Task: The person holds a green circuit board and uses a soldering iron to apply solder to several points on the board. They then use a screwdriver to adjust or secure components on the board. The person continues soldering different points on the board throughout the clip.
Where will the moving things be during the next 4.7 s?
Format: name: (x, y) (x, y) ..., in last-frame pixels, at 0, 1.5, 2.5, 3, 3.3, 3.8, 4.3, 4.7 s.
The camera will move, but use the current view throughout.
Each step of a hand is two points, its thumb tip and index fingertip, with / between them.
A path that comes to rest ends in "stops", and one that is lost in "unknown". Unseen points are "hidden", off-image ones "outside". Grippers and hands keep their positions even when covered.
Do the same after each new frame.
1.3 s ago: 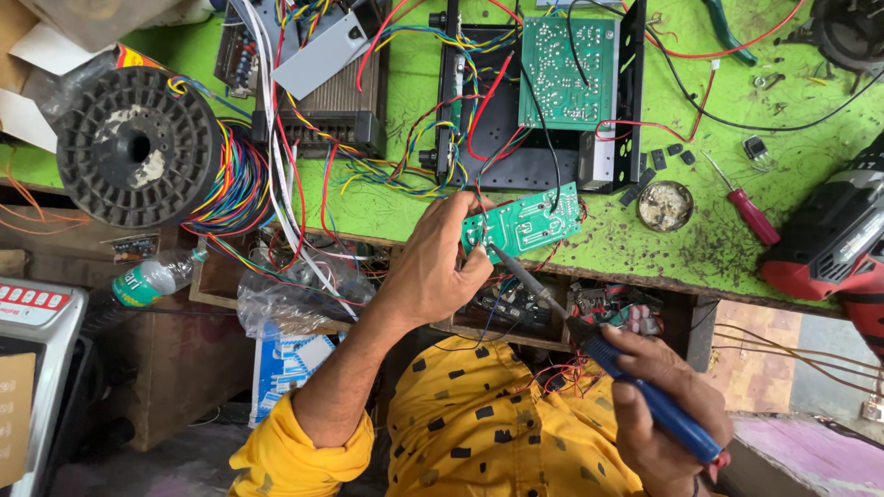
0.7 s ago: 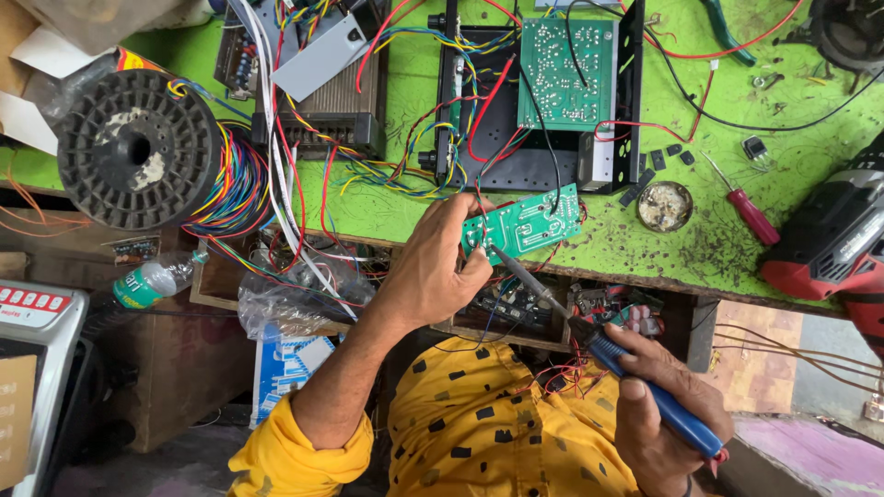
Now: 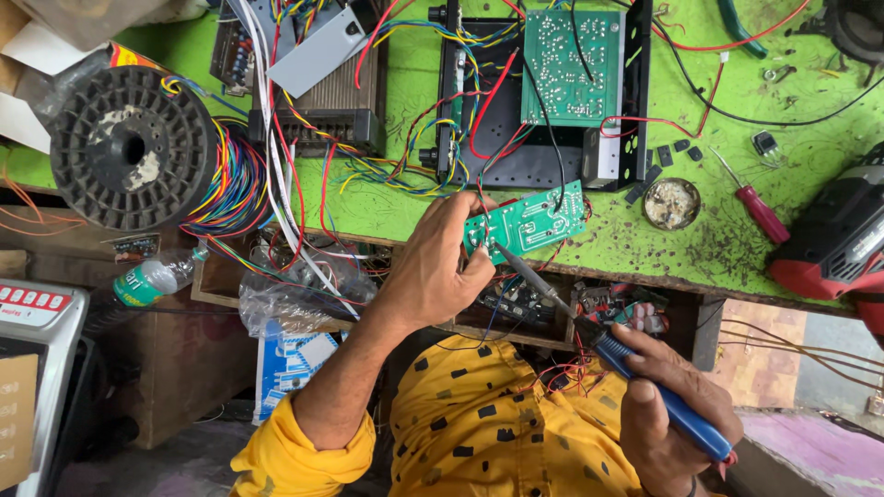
blue-handled soldering iron: (613, 352) (605, 362) (601, 366) (612, 367) (843, 371) outside outside hidden

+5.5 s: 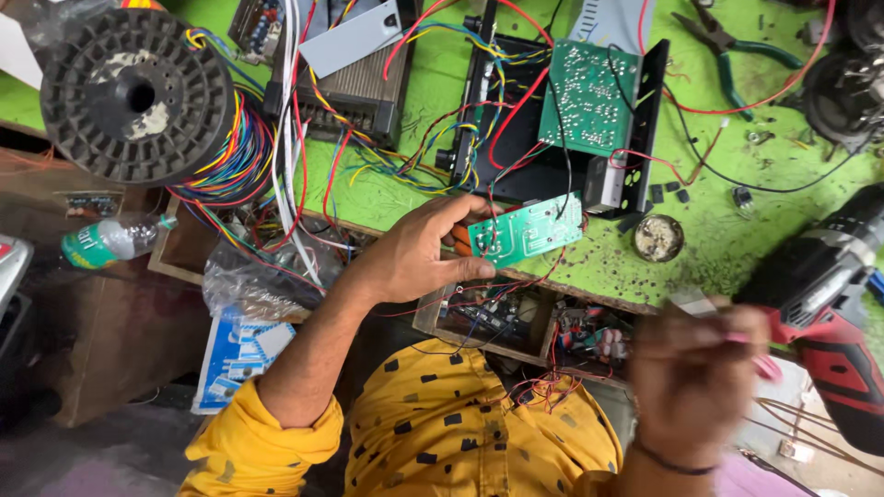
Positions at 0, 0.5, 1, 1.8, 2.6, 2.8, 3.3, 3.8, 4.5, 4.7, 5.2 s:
pink-handled screwdriver: (735, 340) (555, 315) (551, 314) (542, 313) stops
left hand: (496, 274)/(494, 211) (506, 272)/(502, 210) (513, 272)/(502, 209) stops
right hand: (749, 355)/(720, 344) (515, 288)/(534, 285) (516, 279)/(541, 289) (515, 276)/(539, 291) (516, 279)/(539, 288) (515, 281)/(541, 291) (515, 279)/(538, 288) stops

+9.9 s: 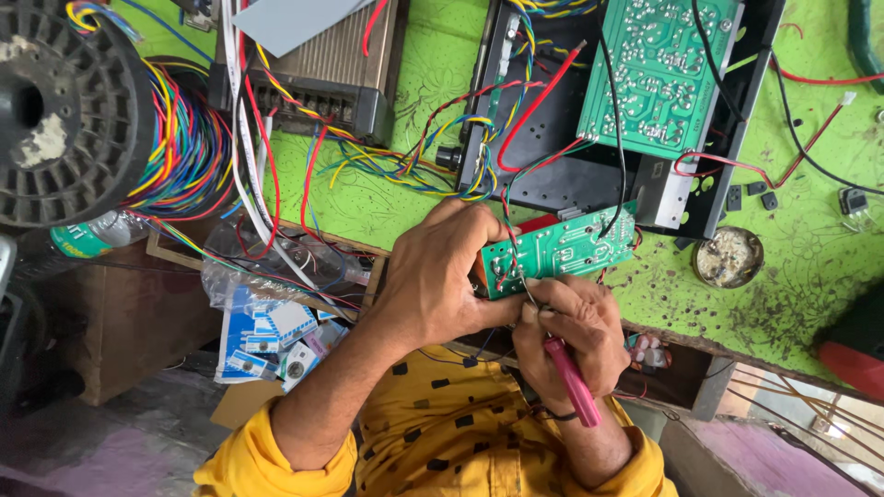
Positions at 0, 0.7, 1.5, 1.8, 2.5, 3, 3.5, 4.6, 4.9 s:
small green circuit board: (558, 250) (560, 250) (560, 252) (562, 255) (558, 267) stops
pink-handled screwdriver: (557, 352) (560, 358) (561, 358) (582, 358) (564, 363) (565, 358) (562, 352) (542, 361) (535, 364)
left hand: (527, 296)/(497, 236) (529, 298)/(495, 237) (529, 303)/(494, 240) (528, 301)/(500, 242) (509, 299)/(504, 258) (512, 300)/(506, 263) (506, 294)/(510, 264) (514, 289)/(510, 263) (516, 285)/(512, 264)
right hand: (527, 300)/(552, 315) (531, 306)/(559, 322) (529, 308)/(558, 321) (541, 309)/(576, 319) (528, 312)/(553, 323) (524, 309)/(553, 319) (522, 305)/(552, 315) (517, 308)/(537, 319) (515, 306)/(532, 325)

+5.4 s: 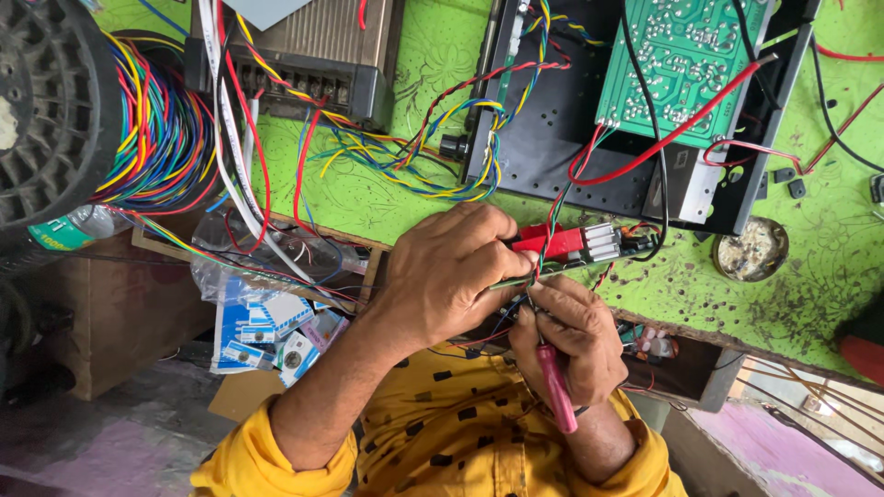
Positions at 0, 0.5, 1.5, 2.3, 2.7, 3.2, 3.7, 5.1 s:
small green circuit board: (568, 264) (568, 265) (569, 263) (569, 259) (568, 259) (567, 260) (566, 257) (573, 242)
pink-handled screwdriver: (548, 359) (553, 359) (576, 351) (608, 333) (556, 355) (567, 356) (571, 359) (540, 352)
left hand: (524, 279)/(521, 258) (522, 279)/(523, 258) (519, 284)/(520, 259) (524, 288)/(517, 259) (518, 284)/(516, 256) (519, 286)/(517, 257) (521, 288)/(513, 258) (529, 319)/(495, 235)
right hand: (525, 303)/(544, 320) (528, 299)/(549, 318) (539, 297)/(565, 315) (546, 298)/(567, 304) (532, 300)/(553, 314) (533, 294)/(558, 315) (535, 301)/(560, 317) (511, 296)/(539, 310)

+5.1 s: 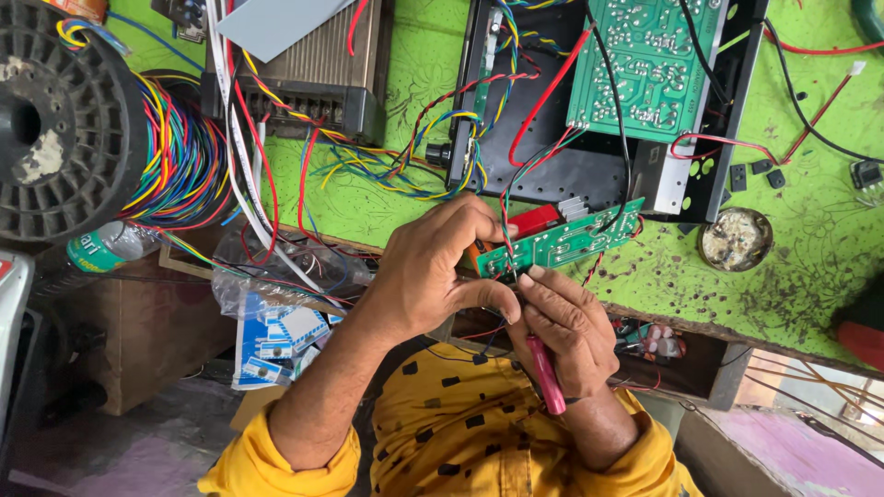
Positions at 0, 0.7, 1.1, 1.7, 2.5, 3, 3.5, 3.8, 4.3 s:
small green circuit board: (561, 239) (547, 250) (550, 249) (548, 245) (552, 236) (550, 235) stops
left hand: (522, 314)/(487, 236) (513, 303)/(501, 250) (512, 289)/(503, 249) (499, 274)/(486, 222) (518, 288)/(485, 208) stops
right hand: (508, 295)/(534, 307) (523, 296)/(536, 305) (523, 295)/(545, 313) (519, 301)/(540, 311) (515, 278)/(533, 298) (514, 277)/(531, 298) (511, 272)/(527, 295) (516, 270)/(528, 292) (510, 274)/(526, 291)

